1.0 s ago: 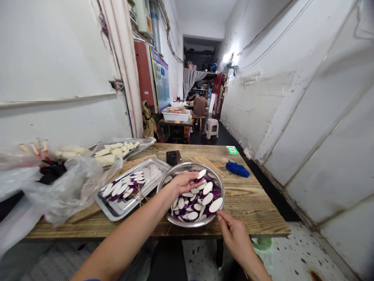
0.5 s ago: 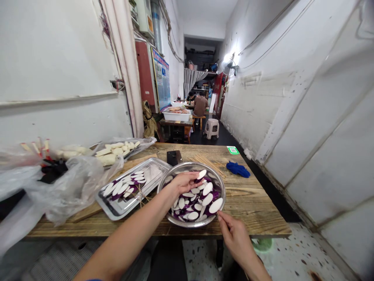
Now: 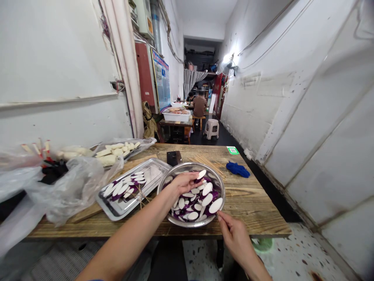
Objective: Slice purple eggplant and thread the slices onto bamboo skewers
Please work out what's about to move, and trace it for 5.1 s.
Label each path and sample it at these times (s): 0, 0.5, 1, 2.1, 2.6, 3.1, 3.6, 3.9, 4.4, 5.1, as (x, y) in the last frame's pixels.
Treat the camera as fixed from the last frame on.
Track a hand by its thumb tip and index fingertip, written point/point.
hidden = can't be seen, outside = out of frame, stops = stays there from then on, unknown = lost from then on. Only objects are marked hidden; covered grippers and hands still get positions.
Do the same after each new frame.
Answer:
bamboo skewer with eggplant slices: (212, 200) (212, 200) (212, 200) (210, 191) (206, 193) (209, 192) (211, 192) (210, 192) (208, 193) (207, 195)
left hand: (199, 176)/(200, 173) (200, 177)/(201, 174) (201, 179)/(201, 176) (201, 176)/(202, 176) (204, 182)/(204, 181) (209, 188)/(207, 186) (212, 191)/(209, 186) (209, 186)/(207, 184) (206, 183)/(205, 182) (201, 181)/(201, 181)
right hand: (220, 218)/(214, 211) (220, 218)/(213, 212) (220, 218)/(214, 212) (217, 210)/(211, 207) (214, 212)/(210, 209) (214, 214)/(212, 210) (214, 217)/(213, 210) (214, 215)/(212, 209) (213, 213)/(209, 208) (212, 218)/(210, 212)

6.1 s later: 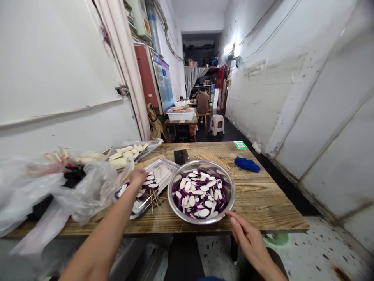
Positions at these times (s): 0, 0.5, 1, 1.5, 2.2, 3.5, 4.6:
bamboo skewer with eggplant slices: hidden hidden hidden (235, 163) (245, 182) (240, 197) (228, 208)
left hand: (150, 171)/(149, 171) (205, 177)/(203, 173) (207, 194)/(210, 185) (221, 200)/(225, 193) (210, 181)/(208, 183) (217, 178)/(215, 179) (211, 173)/(211, 171)
right hand: (233, 223)/(226, 213) (237, 176)/(234, 178) (228, 171)/(229, 169) (240, 173)/(238, 177) (249, 211)/(245, 212) (252, 221)/(243, 207) (238, 232)/(231, 214)

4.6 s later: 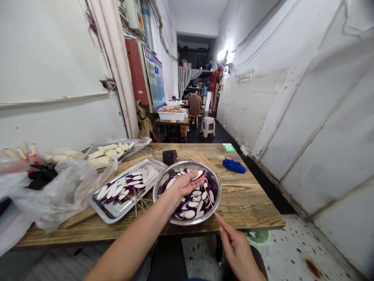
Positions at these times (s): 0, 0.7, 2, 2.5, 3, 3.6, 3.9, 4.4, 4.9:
bamboo skewer with eggplant slices: (213, 208) (213, 203) (209, 199) (211, 191) (214, 190) (208, 205) (207, 204) (207, 204) (207, 200)
long oval eggplant slice: (198, 175) (200, 179) (199, 179) (206, 184) (209, 183) (204, 201) (203, 200) (204, 200) (203, 197)
left hand: (199, 175)/(199, 173) (203, 179)/(203, 176) (200, 177)/(200, 175) (207, 181)/(208, 181) (204, 214)/(206, 207) (197, 179)/(197, 177) (198, 180)/(197, 178) (197, 179)/(196, 177) (198, 180)/(200, 179)
right hand: (222, 232)/(216, 215) (219, 216)/(213, 203) (214, 209)/(209, 197) (213, 197)/(209, 188) (217, 196)/(213, 189) (215, 216)/(209, 205) (213, 215)/(208, 205) (214, 216)/(208, 205) (213, 211)/(207, 202)

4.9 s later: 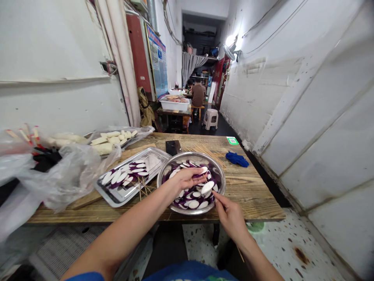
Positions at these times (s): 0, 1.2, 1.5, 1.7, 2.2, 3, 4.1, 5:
bamboo skewer with eggplant slices: (211, 190) (228, 182) (218, 187) (214, 190) (213, 190) (215, 191) (224, 175) (211, 184)
long oval eggplant slice: (207, 187) (224, 179) (216, 187) (212, 190) (210, 191) (212, 191) (223, 176) (212, 188)
oval eggplant slice: (202, 170) (225, 169) (216, 178) (211, 180) (210, 181) (211, 182) (223, 167) (211, 178)
oval eggplant slice: hidden hidden (203, 170) (200, 167) (202, 169) (204, 172) (219, 163) (206, 174)
left hand: (203, 171)/(204, 170) (208, 190)/(213, 187) (205, 172)/(205, 168) (200, 167)/(200, 166) (202, 168)/(202, 167) (204, 173)/(204, 171) (210, 176)/(209, 179) (203, 166)/(204, 165)
right hand: (217, 201)/(212, 192) (233, 196)/(229, 184) (226, 202)/(221, 192) (222, 205)/(217, 195) (221, 205)/(215, 195) (222, 205)/(216, 195) (231, 191)/(227, 181) (221, 203)/(217, 193)

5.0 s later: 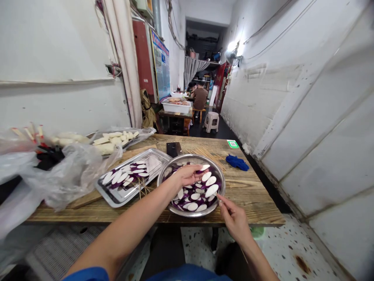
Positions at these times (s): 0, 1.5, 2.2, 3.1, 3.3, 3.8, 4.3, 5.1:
bamboo skewer with eggplant slices: (212, 187) (211, 177) (211, 180) (213, 182) (213, 182) (210, 184) (219, 178) (217, 178)
long oval eggplant slice: (212, 190) (210, 181) (210, 186) (212, 187) (212, 187) (210, 190) (219, 183) (217, 184)
oval eggplant slice: (211, 180) (212, 172) (211, 172) (213, 178) (214, 178) (210, 180) (218, 174) (217, 175)
oval eggplant slice: (206, 176) (207, 167) (207, 167) (211, 168) (211, 171) (206, 175) (215, 169) (213, 170)
oval eggplant slice: (205, 167) (209, 161) (209, 161) (211, 161) (211, 161) (207, 166) (215, 162) (213, 163)
left hand: (203, 168)/(205, 167) (211, 172)/(210, 171) (211, 171)/(210, 171) (212, 168)/(212, 168) (212, 170)/(211, 171) (205, 167)/(205, 166) (200, 164)/(199, 162) (203, 195)/(203, 184)
right hand: (221, 205)/(217, 195) (217, 195)/(214, 194) (216, 195)/(214, 200) (217, 197)/(214, 202) (217, 197)/(215, 201) (216, 199)/(214, 205) (223, 192)/(220, 195) (223, 193)/(220, 195)

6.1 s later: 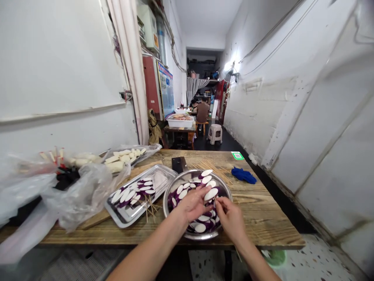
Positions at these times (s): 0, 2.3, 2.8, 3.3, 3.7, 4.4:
bamboo skewer with eggplant slices: (211, 188) hidden hidden (145, 185) stops

